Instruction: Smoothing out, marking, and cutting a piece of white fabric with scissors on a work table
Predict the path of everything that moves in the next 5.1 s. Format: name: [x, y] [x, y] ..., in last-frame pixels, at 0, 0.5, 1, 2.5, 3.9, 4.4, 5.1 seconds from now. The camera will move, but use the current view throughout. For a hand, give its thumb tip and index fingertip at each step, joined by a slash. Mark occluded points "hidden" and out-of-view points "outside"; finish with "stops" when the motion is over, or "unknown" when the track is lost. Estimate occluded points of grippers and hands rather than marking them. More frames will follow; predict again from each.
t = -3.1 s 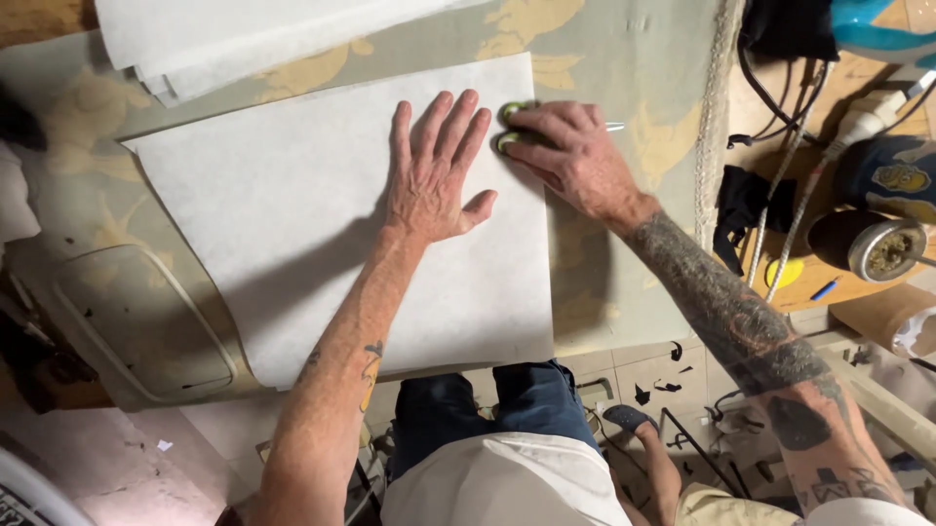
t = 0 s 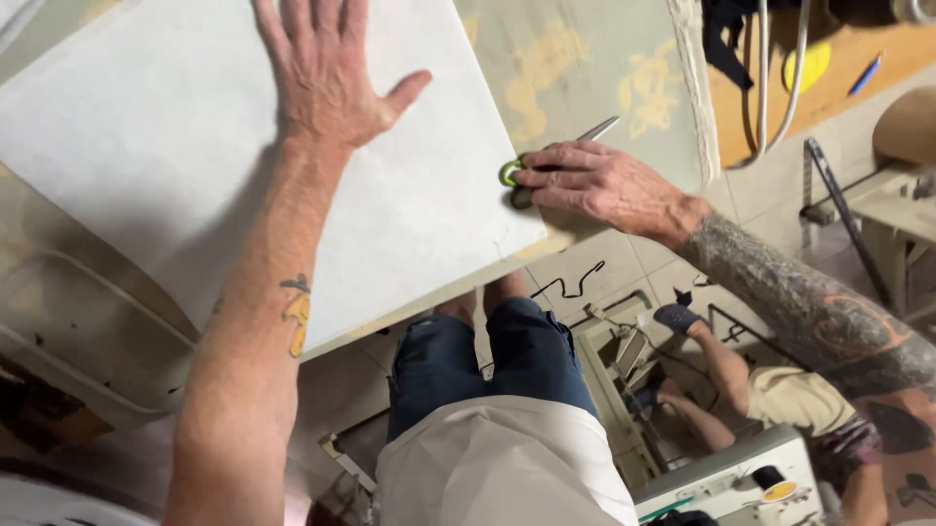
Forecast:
green-handled scissors: [553, 162] [585, 216] [658, 298] [549, 291] [539, 271] [521, 264] [543, 292]
white fabric sheet: [263, 153] [263, 153] [263, 153] [263, 153] [280, 146] [263, 159] [291, 181]
left hand: [434, 70]/outside [432, 76]/outside [490, 278]/[503, 256] [548, 242]/[545, 233] [551, 245]/[552, 235] [533, 239]/[538, 242] [549, 275]/[552, 271]
right hand: [563, 202]/[519, 190] [578, 252]/[550, 251] [674, 294]/[710, 291] [569, 316]/[545, 316] [566, 292]/[529, 299] [542, 288]/[523, 278] [573, 317]/[538, 319]

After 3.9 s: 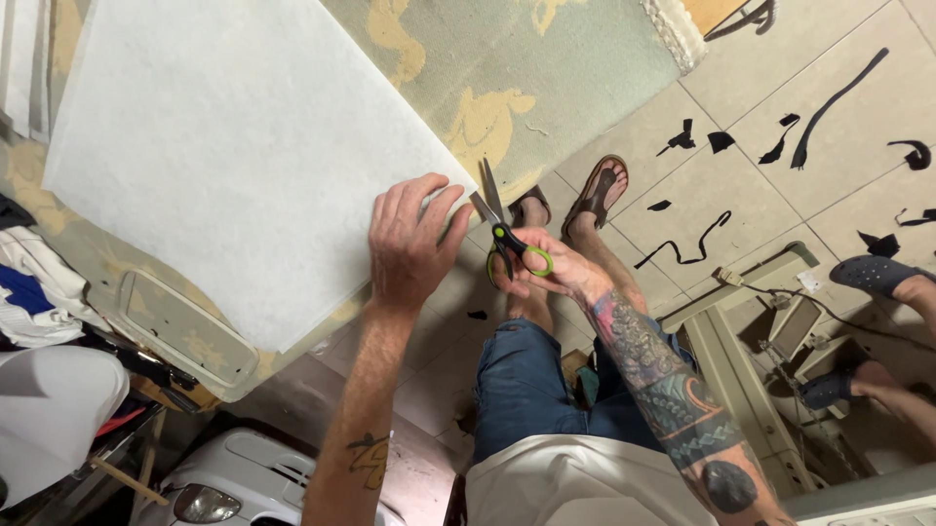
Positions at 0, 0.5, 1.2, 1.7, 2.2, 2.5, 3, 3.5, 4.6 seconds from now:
green-handled scissors: [500, 234] [503, 229] [510, 258] [511, 261] [506, 260] [496, 260] [494, 244] [488, 235] [480, 189]
white fabric sheet: [246, 153] [241, 169] [258, 185] [261, 186] [260, 190] [270, 194] [292, 216] [312, 242] [347, 295]
left hand: [467, 200]/[461, 187] [461, 196]/[465, 199] [472, 236]/[479, 231] [470, 246]/[476, 240] [475, 275]/[482, 271] [473, 296]/[480, 297] [485, 343]/[491, 341] [492, 384]/[498, 381] [510, 453]/[517, 448]
right hand: [528, 254]/[501, 268] [534, 253]/[508, 244] [546, 284]/[513, 290] [536, 287]/[510, 296] [531, 286]/[510, 294] [523, 285]/[500, 295] [520, 270]/[497, 277] [507, 265]/[485, 271] [502, 216]/[488, 250]

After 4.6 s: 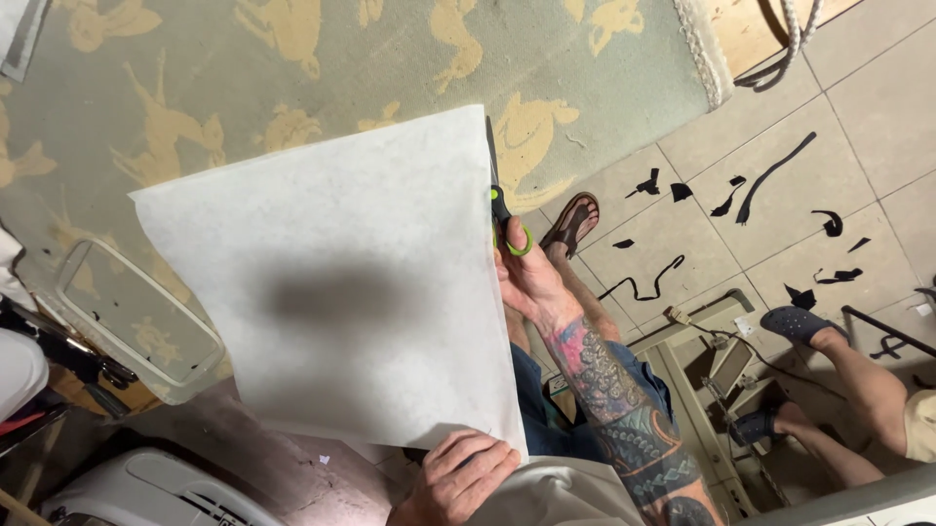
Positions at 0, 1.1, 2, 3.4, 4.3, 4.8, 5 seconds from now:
green-handled scissors: [497, 194] outside stops
white fabric sheet: [351, 285] [357, 227] outside outside stops
white fabric sheet: hidden hidden hidden outside outside [251, 201] [405, 2]
left hand: [511, 461]/[518, 456] [279, 305]/[253, 315] outside outside outside [131, 258]/[50, 200] [251, 206]/[153, 143]
right hand: [517, 223]/[498, 255] [445, 186]/[486, 144] outside outside unknown

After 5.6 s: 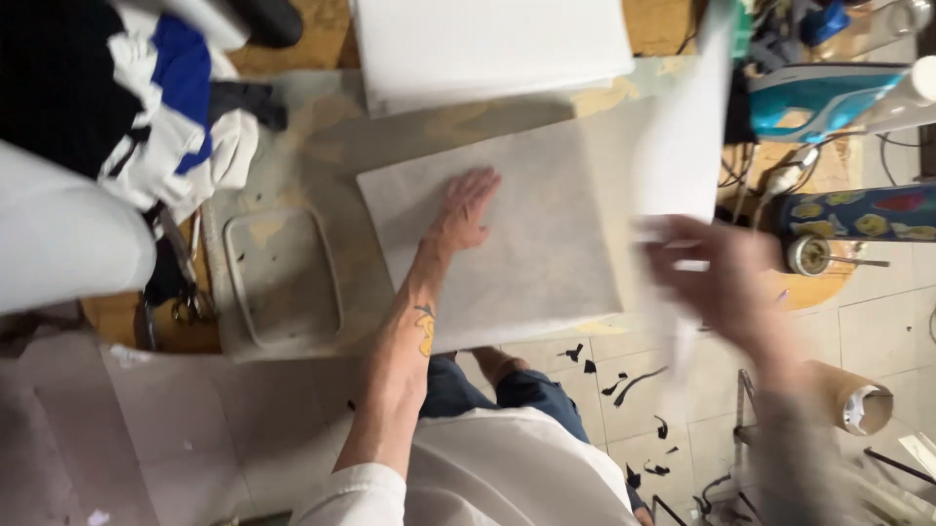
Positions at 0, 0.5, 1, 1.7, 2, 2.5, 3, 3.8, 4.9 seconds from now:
green-handled scissors: [657, 246] [657, 246] [657, 246] [657, 246] [657, 246] [657, 246] [657, 246] [657, 246] [599, 155]
white fabric sheet: [563, 219] [498, 231] [484, 216] [489, 217] [493, 217] [493, 219] [486, 209] stops
left hand: [482, 228]/[486, 178] [369, 179]/[376, 187] [377, 175]/[359, 153] [373, 207]/[365, 195] [377, 213]/[358, 179] [426, 214]/[398, 178] [437, 213]/[396, 176] [568, 176]/[568, 139] [575, 207]/[568, 141]
right hand: [657, 268]/[647, 229] [411, 272]/[412, 254] [376, 274]/[383, 238] [588, 279]/[611, 255] [594, 274]/[613, 256] [594, 276]/[609, 253] [553, 254]/[567, 217] [547, 192]/[571, 154] [588, 174]/[588, 141]

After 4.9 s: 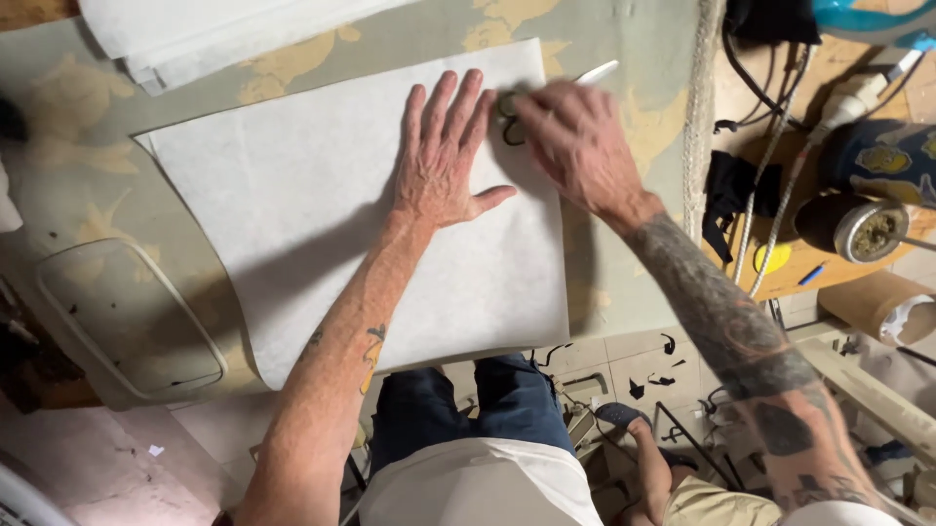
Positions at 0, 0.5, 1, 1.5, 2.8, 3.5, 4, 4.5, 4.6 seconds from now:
green-handled scissors: [544, 105] [550, 52] [572, 224] [596, 306] hidden [598, 193] [622, 374] [560, 389] [552, 393]
left hand: [514, 191]/[490, 89] [514, 190]/[492, 85] [525, 203]/[498, 88] [530, 207]/[514, 105] [536, 165]/[517, 82] [536, 191]/[522, 70] unknown
right hand: [530, 137]/[519, 91] [535, 93]/[516, 69] [575, 260]/[540, 251] [592, 334]/[572, 320] [559, 76]/[547, 61] [585, 213]/[565, 201] [599, 382]/[582, 366] [589, 404]/[590, 390] [560, 423]/[564, 401]

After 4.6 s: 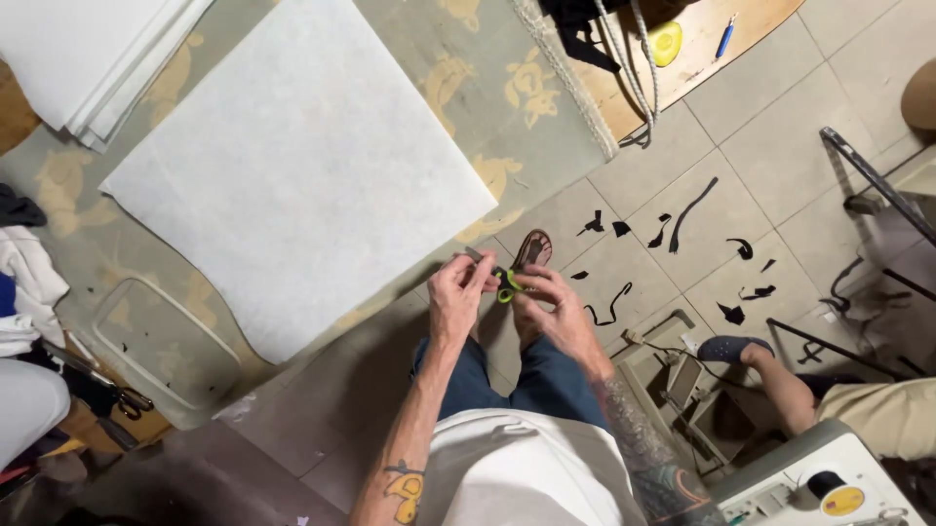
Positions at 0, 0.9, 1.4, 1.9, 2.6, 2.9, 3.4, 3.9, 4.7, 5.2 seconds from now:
green-handled scissors: [499, 273] [511, 251] [500, 245] [496, 281] [496, 286] [493, 285] [486, 290] [486, 270] [484, 241] [478, 237]
white fabric sheet: [300, 178] [283, 193] [285, 192] [291, 207] [302, 210] [302, 212] [304, 212] [318, 222] [335, 245] [342, 264]
left hand: [491, 258]/[491, 252] [479, 205]/[475, 192] [482, 203]/[478, 200] [480, 246]/[482, 246] [485, 267]/[489, 268] [481, 278]/[485, 279] [476, 291]/[480, 293] [485, 319]/[487, 320] [487, 345]/[489, 345] [487, 368]/[490, 365]
right hand: [510, 295]/[510, 274] [536, 269]/[507, 275] [523, 263]/[507, 255] [520, 302]/[502, 293] [516, 303]/[495, 311] [512, 301]/[489, 314] [506, 305]/[488, 305] [504, 290]/[493, 288] [499, 261]/[487, 285] [493, 258]/[476, 272]

